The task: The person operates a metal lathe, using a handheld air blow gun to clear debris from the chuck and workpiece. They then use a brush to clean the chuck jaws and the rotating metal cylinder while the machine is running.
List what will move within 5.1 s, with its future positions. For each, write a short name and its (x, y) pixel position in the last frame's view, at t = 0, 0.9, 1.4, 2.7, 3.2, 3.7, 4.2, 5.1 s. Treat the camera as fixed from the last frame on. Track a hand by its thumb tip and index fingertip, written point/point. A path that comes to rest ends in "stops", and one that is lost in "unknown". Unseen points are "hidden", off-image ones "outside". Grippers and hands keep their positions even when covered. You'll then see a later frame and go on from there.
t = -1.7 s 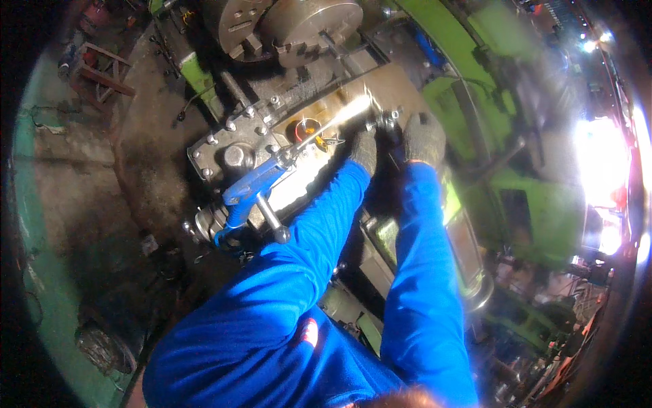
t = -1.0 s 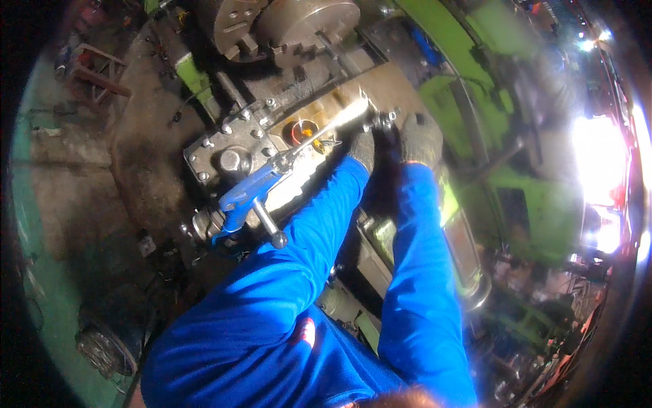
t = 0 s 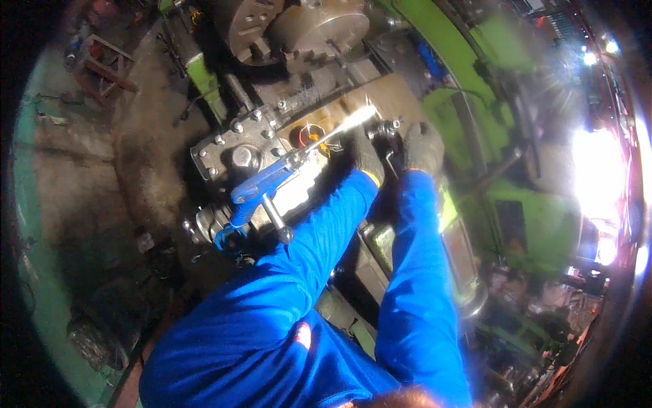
left hand: (359, 119)/(375, 117) (383, 117)/(384, 111) (377, 114)/(385, 112) (381, 124)/(382, 117) (382, 115)/(385, 111) (388, 124)/(386, 119) (381, 109)/(386, 107) (380, 114)/(390, 112)
right hand: (415, 123)/(421, 125) (393, 126)/(400, 116) (388, 127)/(399, 120) (398, 130)/(402, 121) (400, 124)/(403, 126) (398, 126)/(405, 129) (401, 122)/(403, 120) (392, 130)/(403, 124)

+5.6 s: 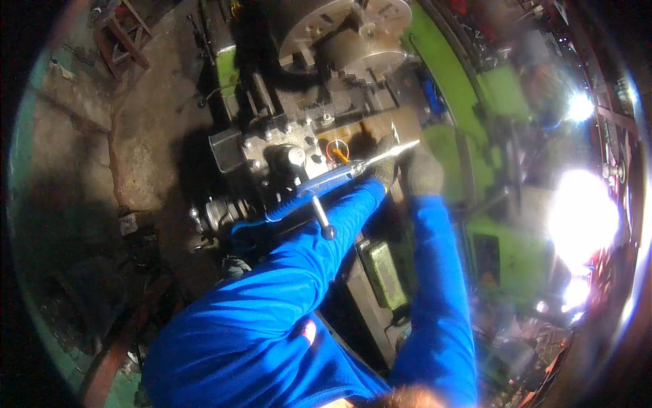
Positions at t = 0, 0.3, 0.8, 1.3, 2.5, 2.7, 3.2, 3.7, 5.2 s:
left hand: (394, 142)/(400, 140) (394, 135)/(403, 136) (400, 137)/(408, 138) (400, 136)/(407, 136) (401, 138)/(404, 134) (400, 136)/(401, 132) (396, 151)/(391, 141) (398, 170)/(392, 158) (152, 143)/(157, 137)
right hand: (406, 160)/(412, 158) (403, 159)/(412, 153) (409, 158)/(415, 152) (411, 157)/(414, 157) (409, 157)/(411, 158) (408, 157)/(409, 159) (408, 252)/(414, 247) (373, 323)/(375, 322) (322, 272)/(331, 272)

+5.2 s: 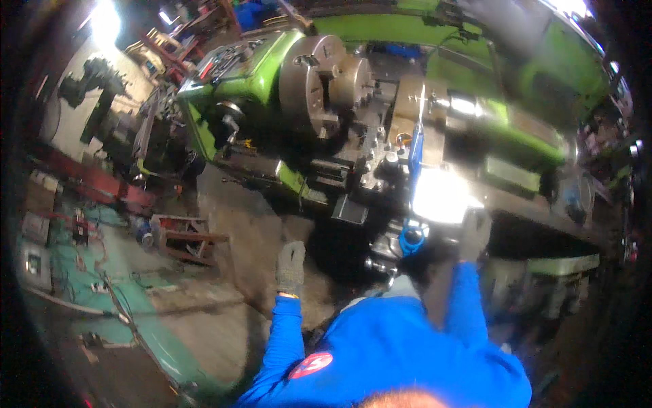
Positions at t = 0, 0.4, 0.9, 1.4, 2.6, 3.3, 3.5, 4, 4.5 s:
steel drill bit: (417, 98) (417, 98) (417, 98) (417, 98) (417, 98) (418, 101) (423, 107) stops
left hand: (300, 248)/(300, 243) (313, 249)/(311, 242) (317, 229)/(316, 221) (297, 214)/(300, 207) (362, 92)/(381, 102) (405, 93)/(422, 103) (407, 102)/(418, 108) (419, 102)/(423, 108) (430, 115)/(426, 116)
right hand: (473, 214)/(479, 210) (480, 195)/(489, 194) (482, 197)/(491, 200) (482, 249)/(483, 249) (472, 150)/(474, 145) (440, 130)/(437, 128) (440, 130)/(435, 126) (432, 127)/(428, 121) (428, 129)/(427, 122)

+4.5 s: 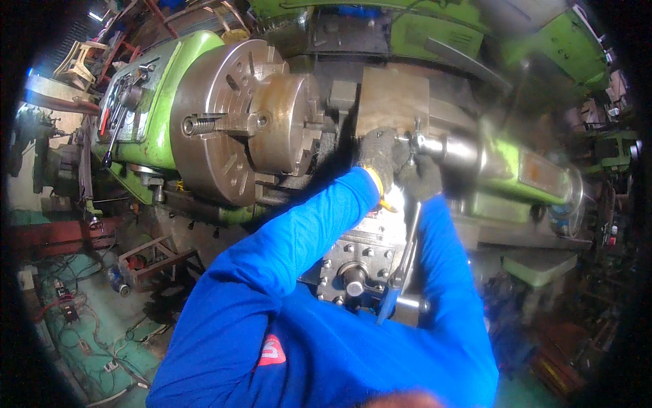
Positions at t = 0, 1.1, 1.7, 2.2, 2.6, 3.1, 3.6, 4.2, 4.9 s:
left hand: (406, 145)/(400, 142) (389, 147)/(395, 137) (390, 130)/(395, 130) (392, 132)/(399, 132) (404, 145)/(399, 140) (394, 131)/(394, 132) (398, 135)/(397, 135) (389, 147)/(397, 143) (391, 152)/(397, 144)
right hand: (403, 165)/(400, 152) (396, 163)/(391, 154) (395, 159)/(393, 148) (398, 155)/(395, 141) (402, 157)/(396, 145) (409, 144)/(398, 140) (395, 163)/(392, 151) stops

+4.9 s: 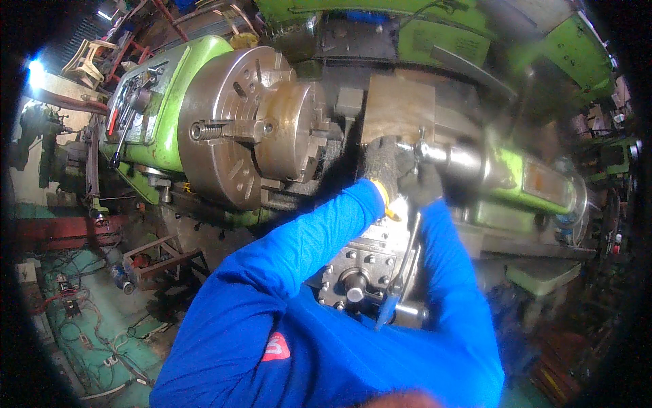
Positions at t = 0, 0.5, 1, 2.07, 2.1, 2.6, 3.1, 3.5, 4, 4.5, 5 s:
left hand: (399, 160)/(404, 152) (408, 166)/(413, 160) (402, 151)/(407, 147) (410, 146)/(403, 141) (409, 146)/(404, 141) (396, 138)/(405, 134) (390, 135)/(401, 130) (395, 129)/(408, 131) (316, 198)/(327, 186) (245, 251)/(256, 244) (269, 286)/(274, 279)
right hand: (402, 170)/(399, 155) (402, 172)/(399, 166) (405, 172)/(399, 160) (413, 158)/(404, 156) (416, 156)/(407, 154) (419, 154)/(411, 155) (421, 156)/(408, 153) (424, 152)/(410, 154) (489, 254)/(485, 245) (482, 308)/(475, 299) (465, 363)/(468, 355)

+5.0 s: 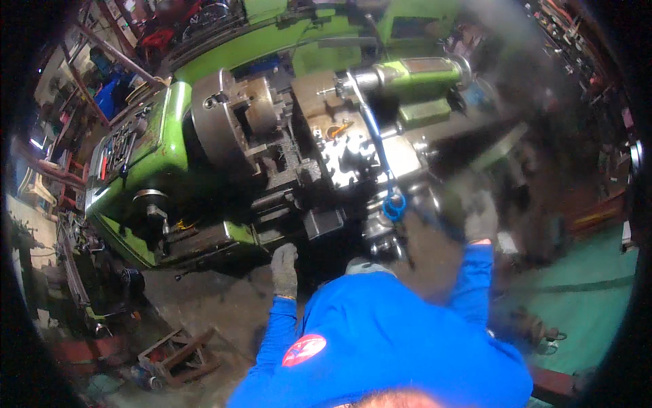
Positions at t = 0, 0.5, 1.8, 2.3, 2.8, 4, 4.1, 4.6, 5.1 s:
metal screw clamp: (338, 88) (338, 88) (338, 88) (338, 88) (338, 88) (329, 94) stops
left hand: (291, 248)/(291, 245) (322, 145)/(309, 137) (332, 150)/(317, 144) (413, 109)/(406, 104) (334, 111)/(339, 111) (343, 108)/(338, 110) (346, 110)/(339, 112) (346, 111)/(339, 112) (321, 112)/(320, 104)
right hand: (484, 193)/(480, 189) (460, 223)/(459, 219) (482, 198)/(485, 199) (436, 69)/(433, 61) (381, 64)/(387, 61) stops

